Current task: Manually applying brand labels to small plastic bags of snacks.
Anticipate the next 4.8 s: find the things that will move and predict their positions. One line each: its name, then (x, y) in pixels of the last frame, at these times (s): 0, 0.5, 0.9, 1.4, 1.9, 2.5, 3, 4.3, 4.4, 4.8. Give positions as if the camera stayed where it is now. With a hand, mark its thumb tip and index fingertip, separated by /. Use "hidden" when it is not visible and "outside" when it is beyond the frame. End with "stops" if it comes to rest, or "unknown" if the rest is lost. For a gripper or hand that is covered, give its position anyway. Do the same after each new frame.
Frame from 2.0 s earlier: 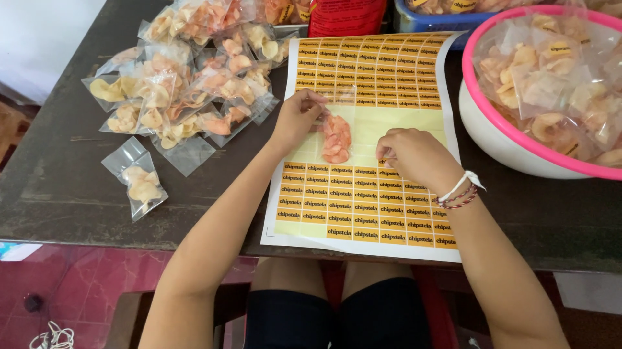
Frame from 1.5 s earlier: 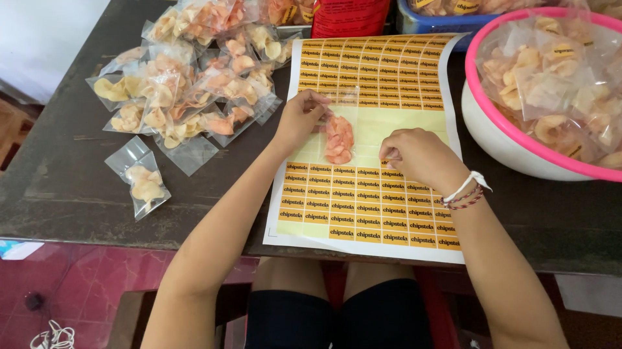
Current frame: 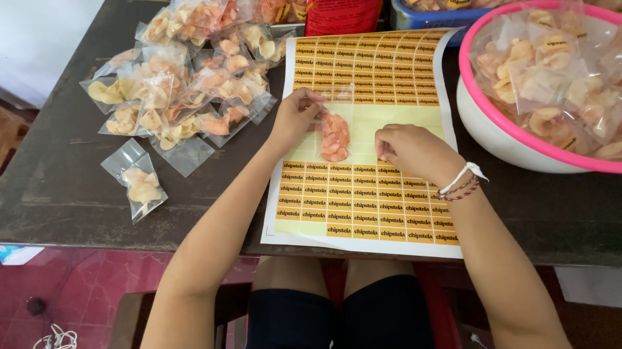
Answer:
yellow chipstela sticker label: (386, 162) (386, 162) (386, 161) (385, 161) (387, 160) (380, 140) (367, 145) (366, 134) (366, 134) (365, 139)
left hand: (319, 106)/(326, 100) (319, 106)/(326, 99) (320, 105)/(327, 100) (320, 105)/(327, 99) (320, 105)/(327, 99) (329, 108)/(331, 88) (338, 114)/(342, 107) (360, 127)/(365, 118) (359, 128)/(365, 119) (356, 130)/(360, 125)
right hand: (385, 156)/(383, 156) (380, 155)/(382, 156) (381, 147)/(385, 152) (380, 154)/(382, 154) (383, 151)/(381, 149) (377, 129)/(376, 128) (380, 133)/(376, 115) (370, 132)/(368, 123) (370, 131)/(368, 123) (365, 135)/(365, 131)

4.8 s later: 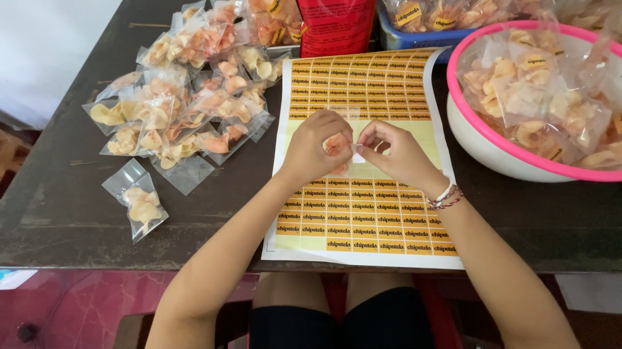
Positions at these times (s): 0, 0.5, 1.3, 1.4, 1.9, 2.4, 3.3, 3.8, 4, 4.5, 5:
small clear bag of pink chips: (336, 147) (336, 147) (336, 147) (336, 147) (336, 147) (347, 139) (359, 124) (357, 126) stops
yellow chipstela sticker label: (359, 154) (358, 152) (355, 139) (359, 143) (362, 133) (361, 136) (363, 133) (365, 132) (364, 133) (362, 135) (357, 131)
left hand: (350, 146)/(353, 141) (336, 133)/(338, 129) (350, 132)/(351, 124) (353, 138)/(354, 128) (329, 126)/(324, 115) (334, 144)/(328, 116) (355, 143)/(356, 118) (354, 145)/(355, 117) (356, 139)/(356, 117) (351, 135)/(354, 118) (343, 134)/(351, 115)
right hand: (358, 151)/(359, 147) (362, 149)/(360, 144) (363, 132)/(354, 133) (372, 120)/(351, 124) (365, 137)/(363, 121) (358, 139)/(365, 121) (359, 131)/(366, 113) (359, 133)/(367, 115) (355, 134)/(364, 117) (354, 134)/(362, 120) (357, 130)/(377, 108)

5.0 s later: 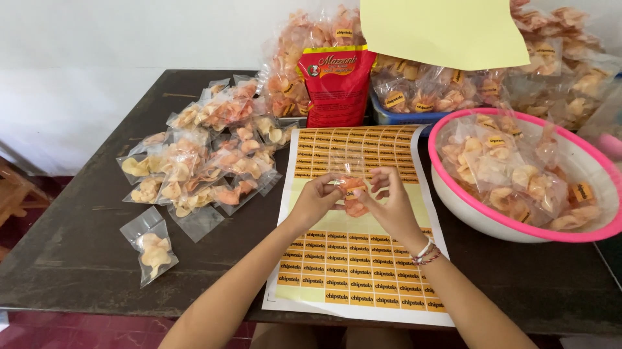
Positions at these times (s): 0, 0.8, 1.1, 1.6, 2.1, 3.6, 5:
small clear bag of pink chips: (352, 189) (350, 188) (350, 188) (347, 187) (347, 185) (372, 166) hidden
yellow chipstela sticker label: (355, 192) (354, 191) (353, 192) (351, 189) (351, 187) (368, 170) hidden
left hand: (343, 194)/(350, 178) (352, 193)/(351, 173) (351, 190)/(350, 173) (339, 185)/(343, 170) (345, 190)/(342, 170) (334, 175)/(343, 164) (339, 218)/(334, 188)
right hand: (355, 191)/(372, 174) (360, 186)/(358, 190) (362, 188)/(358, 190) (365, 187)/(357, 185) (364, 188)/(356, 183) (384, 176)/(378, 170) (394, 218)/(382, 210)

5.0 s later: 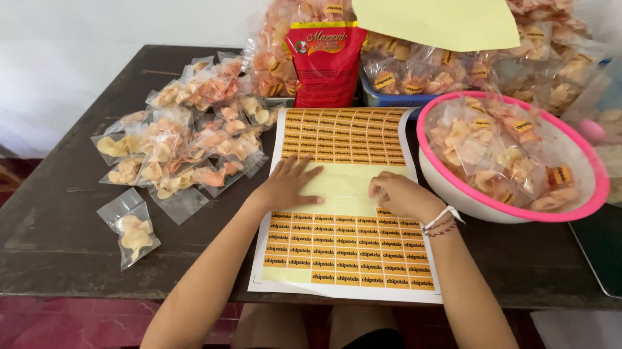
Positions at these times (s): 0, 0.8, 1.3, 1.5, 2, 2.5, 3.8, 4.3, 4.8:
left hand: (325, 200)/(321, 170) (316, 197)/(305, 162) stops
right hand: (381, 201)/(369, 193) (376, 192)/(366, 184) (374, 206)/(370, 204) (372, 205)/(368, 201) (371, 208)/(368, 204) (370, 209)/(368, 205) (371, 210)/(367, 204) (370, 209)/(372, 208) (372, 210)/(372, 206)

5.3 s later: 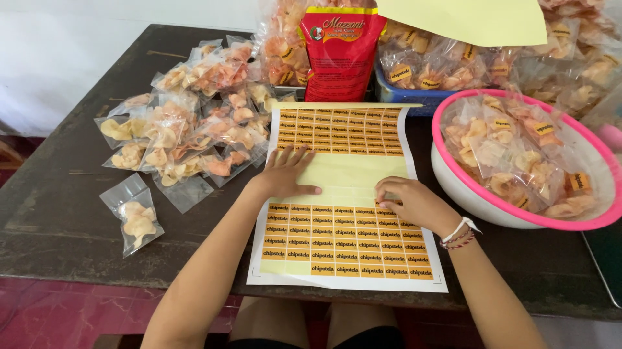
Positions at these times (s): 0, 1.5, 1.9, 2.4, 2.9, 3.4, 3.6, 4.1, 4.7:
yellow chipstela sticker label: (385, 205) (383, 203) (384, 202) (388, 194) (388, 187) (364, 177) (341, 167) (346, 170) (346, 173)
left hand: (323, 191)/(312, 154) (323, 191)/(312, 154) (323, 190)/(312, 154) (323, 190)/(312, 154) (318, 180)/(312, 155) (332, 163)/(337, 155) (337, 165)/(341, 159) (339, 166)/(342, 164) (336, 170)/(341, 167)
right hand: (379, 206)/(379, 203) (378, 199)/(375, 200) (381, 196)/(377, 198) (387, 185)/(384, 186) (390, 178)/(386, 180) (363, 166)/(358, 163) (345, 161)/(341, 149) (344, 172)/(339, 153) (341, 174)/(337, 158)

